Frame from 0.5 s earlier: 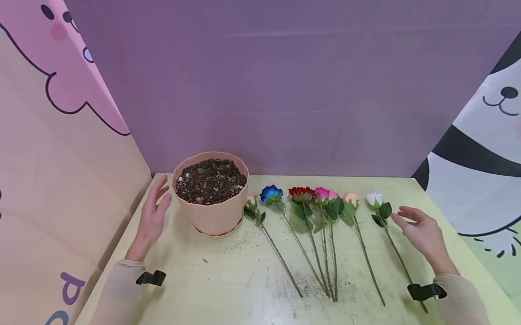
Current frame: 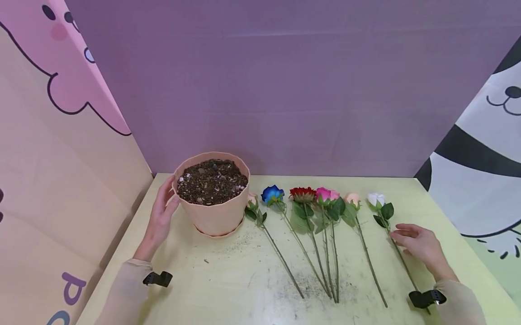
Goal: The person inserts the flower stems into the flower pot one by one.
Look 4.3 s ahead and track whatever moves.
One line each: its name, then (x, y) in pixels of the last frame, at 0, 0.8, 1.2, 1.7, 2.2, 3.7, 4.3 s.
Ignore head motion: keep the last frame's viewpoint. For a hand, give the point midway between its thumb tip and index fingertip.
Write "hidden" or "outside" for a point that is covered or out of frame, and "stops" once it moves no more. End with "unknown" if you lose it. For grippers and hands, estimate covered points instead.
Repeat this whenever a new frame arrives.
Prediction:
white rose: (390, 234) (390, 231) (393, 221) (394, 205) (385, 186) (340, 125) (307, 109)
right hand: (397, 226) (394, 227) (394, 216) (397, 198) (390, 185) (339, 130) (309, 112)

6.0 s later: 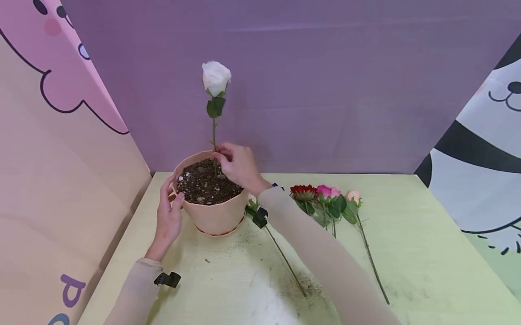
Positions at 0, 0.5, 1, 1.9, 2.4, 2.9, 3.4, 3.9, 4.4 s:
right hand: (225, 156) (225, 159) (238, 151) (275, 155) (301, 165) (330, 181) (356, 198) (367, 216) (363, 223)

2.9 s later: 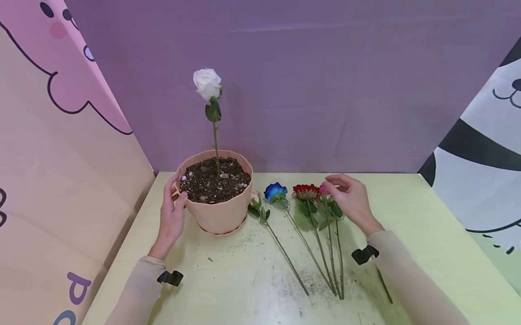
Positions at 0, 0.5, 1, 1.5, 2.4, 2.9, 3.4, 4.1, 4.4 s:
peach rose: (370, 249) (370, 249) (370, 249) (365, 234) (369, 210) (368, 183) (358, 164) (338, 143) (325, 136)
right hand: (332, 180) (358, 197) (369, 215) (366, 222) (375, 197) (375, 177) (365, 160) (347, 141) (336, 133)

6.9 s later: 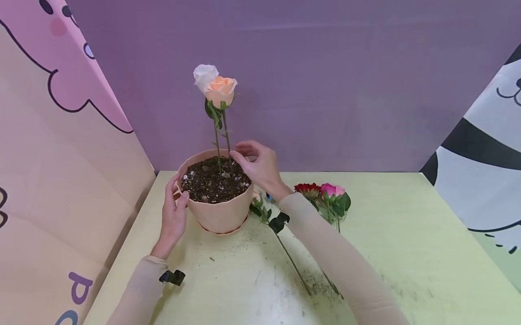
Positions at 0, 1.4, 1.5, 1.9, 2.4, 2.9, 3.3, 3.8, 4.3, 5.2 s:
light pink rose: (339, 226) (339, 226) (339, 226) (339, 226) (339, 226) (339, 226) (349, 237) (359, 231) (369, 222) (352, 196)
right hand: (244, 151) (297, 161) (301, 165) (327, 182) (347, 204) (346, 219) (345, 220) (352, 213) (358, 201) (344, 185)

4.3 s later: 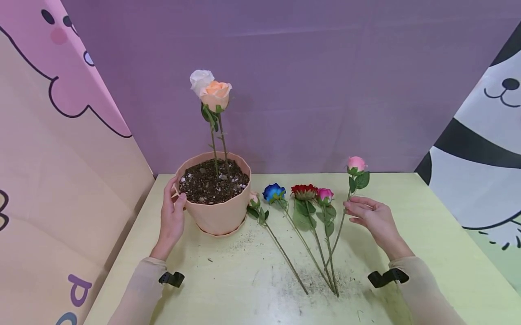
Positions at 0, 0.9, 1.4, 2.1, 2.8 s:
light pink rose: (345, 210) (323, 183) (318, 177) (283, 136) (213, 123)
right hand: (353, 200) (338, 185) (324, 177) (288, 145) (223, 127)

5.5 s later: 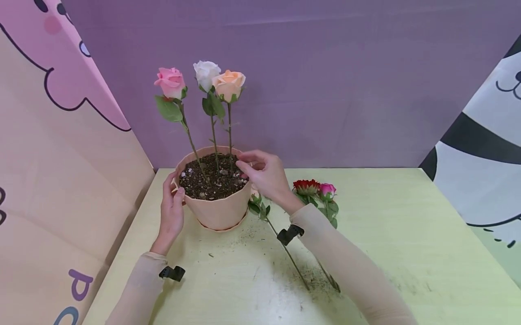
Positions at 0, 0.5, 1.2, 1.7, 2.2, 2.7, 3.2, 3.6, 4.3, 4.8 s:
magenta rose: (330, 219) (330, 219) (330, 219) (330, 219) (330, 219) (330, 219) (329, 228) (333, 226) (338, 211) (336, 198)
right hand: (248, 161) (271, 171) (316, 185) (336, 199) (339, 214) (336, 221) (335, 222) (338, 219) (342, 202) (340, 192)

